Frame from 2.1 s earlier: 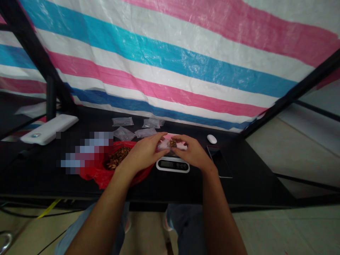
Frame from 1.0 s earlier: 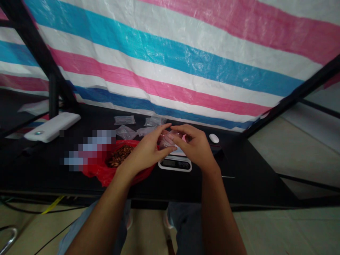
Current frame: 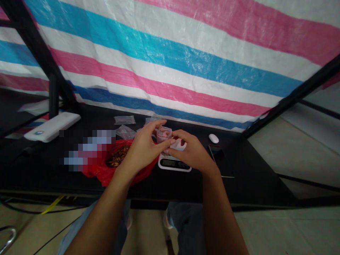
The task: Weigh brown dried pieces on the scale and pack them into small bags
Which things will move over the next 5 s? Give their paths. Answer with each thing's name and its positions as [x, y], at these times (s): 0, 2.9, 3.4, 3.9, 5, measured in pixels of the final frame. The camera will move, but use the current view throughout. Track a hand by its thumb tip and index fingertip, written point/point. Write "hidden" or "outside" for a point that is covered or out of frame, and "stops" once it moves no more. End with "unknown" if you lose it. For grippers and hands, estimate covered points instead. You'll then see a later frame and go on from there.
red plastic bag of brown dried pieces: [115, 162] [128, 168] [127, 166] [130, 164] [132, 165]
small clear plastic bag: [164, 137] [191, 137] stops
left hand: [173, 140]/[167, 123] [131, 160]/[139, 154] [131, 155]/[136, 155] [134, 156]/[140, 156] [135, 157]/[141, 159]
right hand: [166, 148]/[166, 138] [137, 160]/[135, 154] [140, 152]/[136, 156] [149, 144]/[143, 141] [177, 135]/[174, 133]

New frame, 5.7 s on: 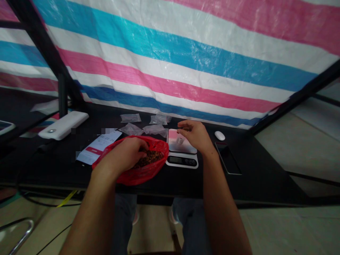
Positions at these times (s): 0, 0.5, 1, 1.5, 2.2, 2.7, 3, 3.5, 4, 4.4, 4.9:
red plastic bag of brown dried pieces: [140, 161] [139, 161] [141, 162] [137, 163] [126, 172] [128, 170] [129, 170] [143, 157] [141, 157] stops
left hand: [144, 154]/[149, 157] [141, 155]/[147, 156] [146, 149]/[148, 149] [159, 143]/[150, 153] [141, 154]/[145, 156] [125, 159]/[138, 151] [137, 143]/[138, 147] [155, 132]/[161, 123] [136, 161]/[144, 157] [133, 156]/[137, 156] [136, 154]/[141, 154]
right hand: [178, 130]/[176, 125] [181, 128]/[176, 125] [182, 137]/[178, 138] [181, 144]/[178, 147] [170, 135]/[165, 134] [150, 140]/[145, 143] [170, 133]/[165, 132] [162, 138]/[153, 138] [144, 158]/[140, 153] [144, 154]/[139, 157] [150, 151]/[144, 153]

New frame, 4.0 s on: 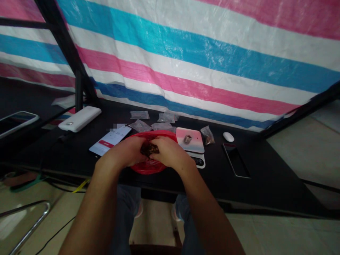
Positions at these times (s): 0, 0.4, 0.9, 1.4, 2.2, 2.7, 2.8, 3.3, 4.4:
left hand: [144, 156]/[152, 153] [142, 151]/[145, 151] [145, 150]/[150, 150] [146, 151]/[151, 151] [146, 150]/[150, 150] [152, 147]/[157, 147] stops
right hand: [152, 154]/[148, 148] [152, 150]/[147, 152] [159, 147]/[153, 149] [193, 133]/[189, 134] [189, 134]/[186, 132] [189, 129]/[185, 133] [190, 129]/[185, 132] [189, 126]/[183, 125] [182, 132]/[179, 133]

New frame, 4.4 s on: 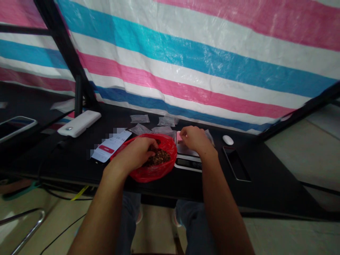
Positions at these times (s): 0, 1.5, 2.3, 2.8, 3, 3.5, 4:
red plastic bag of brown dried pieces: [152, 158] [151, 159] [152, 158] [144, 154] stops
left hand: [151, 153]/[158, 152] [153, 155]/[156, 156] [159, 148]/[161, 151] [191, 135]/[193, 139] [191, 137]/[194, 141] [192, 138]/[197, 139] [196, 137]/[199, 133]
right hand: [182, 136]/[179, 137] [186, 133]/[182, 134] [196, 136]/[192, 136] [204, 128]/[200, 128] [204, 129]/[200, 129] [205, 130]/[200, 131] [207, 128]/[202, 130]

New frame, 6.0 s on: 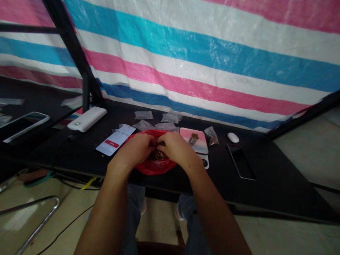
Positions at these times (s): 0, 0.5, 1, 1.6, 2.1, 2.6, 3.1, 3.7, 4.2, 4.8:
red plastic bag of brown dried pieces: [155, 154] [154, 153] [156, 152] [156, 152] [157, 154] [142, 153] [145, 157] [139, 165] [139, 165] [138, 159]
left hand: [152, 147]/[157, 150] [152, 148]/[156, 151] [154, 148]/[158, 152] [155, 149]/[158, 152] [167, 139]/[169, 140] [168, 143]/[170, 143] [163, 140]/[163, 137] [152, 145]/[156, 140] [134, 145]/[144, 134] [150, 130]/[156, 127]
right hand: [159, 148]/[156, 149] [160, 148]/[155, 150] [197, 133]/[193, 133] [195, 135]/[192, 132] [195, 135]/[191, 132] [200, 130]/[197, 129] [199, 124]/[194, 125] [189, 131]/[191, 132] [173, 134]/[174, 139] [143, 152]/[142, 150]

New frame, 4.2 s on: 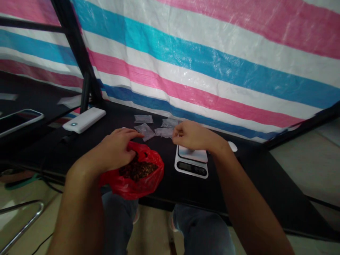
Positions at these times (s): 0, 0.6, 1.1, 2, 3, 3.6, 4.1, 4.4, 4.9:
red plastic bag of brown dried pieces: [136, 171] [136, 165] [138, 165] [144, 163] [134, 157] stops
small clear plastic bag: [214, 144] [214, 144] [214, 144] [220, 133] [177, 146] [179, 150] [180, 151] [181, 148] [183, 145]
left hand: [134, 150]/[143, 139] [151, 136]/[157, 132] [154, 133]/[159, 129] [173, 138]/[173, 131] [185, 150]/[181, 144] [187, 156]/[183, 147] [188, 158]/[185, 151] [191, 156]/[187, 146] [195, 156]/[182, 142]
right hand: [175, 141]/[175, 146] [143, 158]/[141, 156] [149, 155]/[142, 159] [217, 132]/[218, 127] [194, 149]/[193, 144] [190, 153]/[187, 147] [187, 156]/[185, 150] [185, 147]/[180, 142] [187, 147]/[187, 140]

